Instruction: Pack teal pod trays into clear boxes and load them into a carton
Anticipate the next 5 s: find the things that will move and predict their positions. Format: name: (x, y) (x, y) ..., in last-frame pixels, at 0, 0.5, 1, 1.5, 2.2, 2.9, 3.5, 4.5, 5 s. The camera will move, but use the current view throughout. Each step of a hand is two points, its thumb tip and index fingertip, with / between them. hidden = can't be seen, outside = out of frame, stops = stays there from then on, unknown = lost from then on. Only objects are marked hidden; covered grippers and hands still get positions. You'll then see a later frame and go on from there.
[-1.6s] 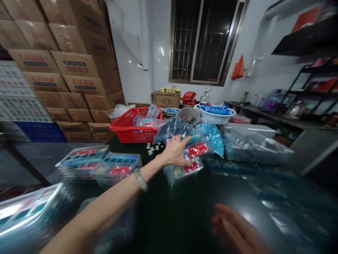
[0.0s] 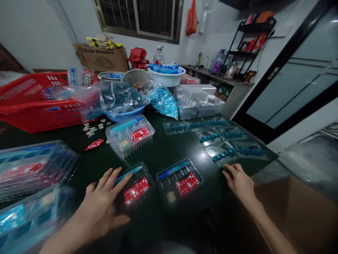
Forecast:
clear box with blue pen and red packet: (135, 187) (114, 208) (114, 208) (114, 208) (114, 208) (114, 208) (131, 190) (107, 191) (107, 191)
clear tray of teal pods: (222, 152) (235, 160) (138, 199) (134, 209) (108, 202) (114, 201) (130, 184) (106, 187) (106, 187)
clear tray of teal pods: (176, 128) (176, 128) (176, 128) (176, 128) (176, 128) (176, 128) (176, 128) (175, 130) (178, 145)
left hand: (125, 208)/(130, 174) (162, 202)/(165, 183) (142, 183)/(119, 164) (127, 214)/(121, 202) (83, 221)/(71, 217) (89, 213)/(87, 201) (135, 200)/(123, 178) (154, 210)/(166, 196) outside
right hand: (225, 170)/(222, 165) (227, 177)/(223, 173) outside outside (162, 176)/(163, 152) (144, 171)/(143, 159) (142, 168)/(142, 163) (182, 134)/(180, 135) (192, 149)/(191, 152)

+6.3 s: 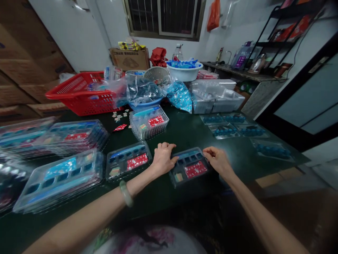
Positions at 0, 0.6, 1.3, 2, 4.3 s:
clear box with blue pen and red packet: (190, 168) (170, 164) (131, 157) (127, 159) (127, 159)
clear box with blue pen and red packet: (149, 119) (149, 119) (149, 119) (148, 118) (178, 174)
clear tray of teal pods: (189, 163) (170, 160) (130, 153) (126, 155) (126, 155)
clear tray of teal pods: (224, 131) (224, 131) (222, 128) (198, 152) (98, 139)
left hand: (177, 155)/(177, 147) (163, 184)/(172, 148) (133, 162)/(142, 142) (149, 125)/(149, 107) (27, 158)/(50, 142)
right hand: (204, 153)/(203, 153) (209, 157)/(208, 154) (216, 134)/(215, 132) (190, 165)/(187, 167) (129, 124)/(128, 126)

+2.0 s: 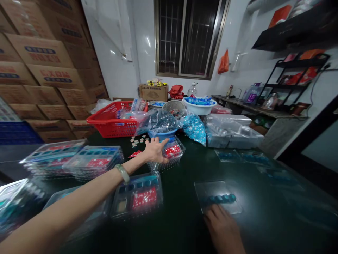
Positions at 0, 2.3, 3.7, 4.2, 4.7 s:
clear box with blue pen and red packet: (167, 149) (195, 229) stops
clear tray of teal pods: (218, 198) (110, 171) hidden hidden (165, 223)
left hand: (167, 158)/(169, 139) (68, 189)/(90, 175) unknown
right hand: (210, 217)/(205, 218) (153, 159)/(151, 160) (163, 192)/(164, 195) (181, 235)/(180, 246) (198, 236)/(196, 216)

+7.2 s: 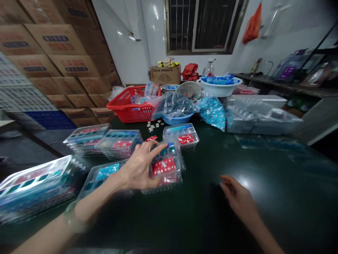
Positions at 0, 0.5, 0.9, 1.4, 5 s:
clear box with blue pen and red packet: (161, 162) (160, 169) (163, 171) (159, 173) (159, 174)
clear tray of teal pods: (161, 157) (159, 164) (162, 166) (158, 168) (157, 169)
clear tray of teal pods: (252, 143) (252, 143) (252, 143) (252, 143) (213, 194)
left hand: (160, 177)/(167, 144) (158, 188)/(165, 150) (170, 171)/(165, 150) (165, 166)/(165, 149) (148, 173)/(154, 162)
right hand: (223, 184)/(221, 177) (223, 152)/(222, 150) (183, 182)/(184, 182) (172, 187)/(171, 188) (226, 225)/(223, 220)

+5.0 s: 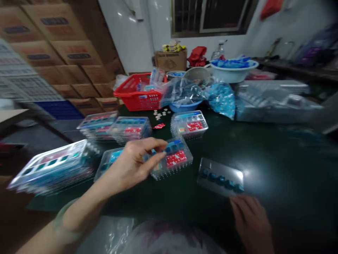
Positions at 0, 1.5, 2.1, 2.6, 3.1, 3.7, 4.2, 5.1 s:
clear box with blue pen and red packet: (190, 123) (190, 123) (190, 123) (191, 122) (209, 123) (232, 145) stops
clear tray of teal pods: hidden (306, 127) (277, 135) (254, 141) (265, 142) (286, 150) (255, 140) (130, 96)
right hand: (234, 204)/(231, 200) (276, 137)/(280, 137) unknown

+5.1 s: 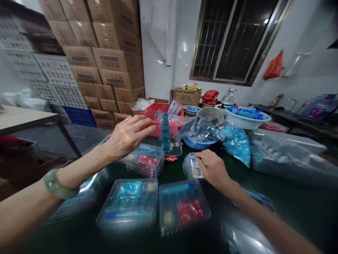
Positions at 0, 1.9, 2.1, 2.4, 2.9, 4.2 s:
clear tray of teal pods: (165, 134) hidden (176, 138) (204, 162) (257, 224) (286, 208)
right hand: (198, 159)/(194, 159) (246, 197)/(242, 199) (244, 198)/(241, 202) (245, 194)/(244, 191) outside (330, 238)/(320, 229)

